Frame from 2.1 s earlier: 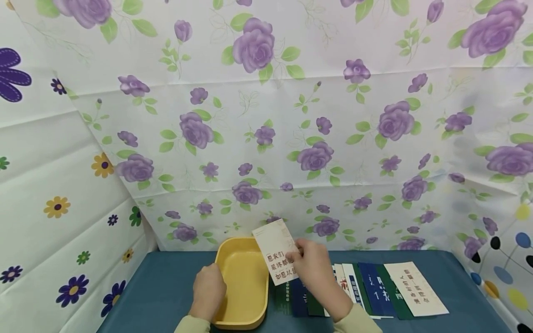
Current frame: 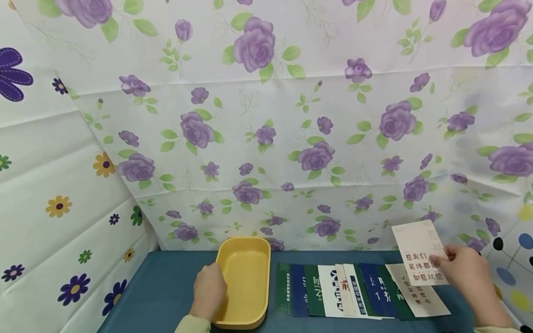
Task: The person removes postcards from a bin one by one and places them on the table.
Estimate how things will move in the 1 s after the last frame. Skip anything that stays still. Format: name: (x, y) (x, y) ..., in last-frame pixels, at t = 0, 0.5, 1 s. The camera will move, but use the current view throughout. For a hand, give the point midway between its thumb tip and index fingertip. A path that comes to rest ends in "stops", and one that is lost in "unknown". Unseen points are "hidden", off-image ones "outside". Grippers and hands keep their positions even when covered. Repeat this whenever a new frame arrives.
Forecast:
pale pink postcard with red Chinese text: (421, 253) (435, 276) (430, 285)
right hand: (426, 252) (438, 279) (433, 290)

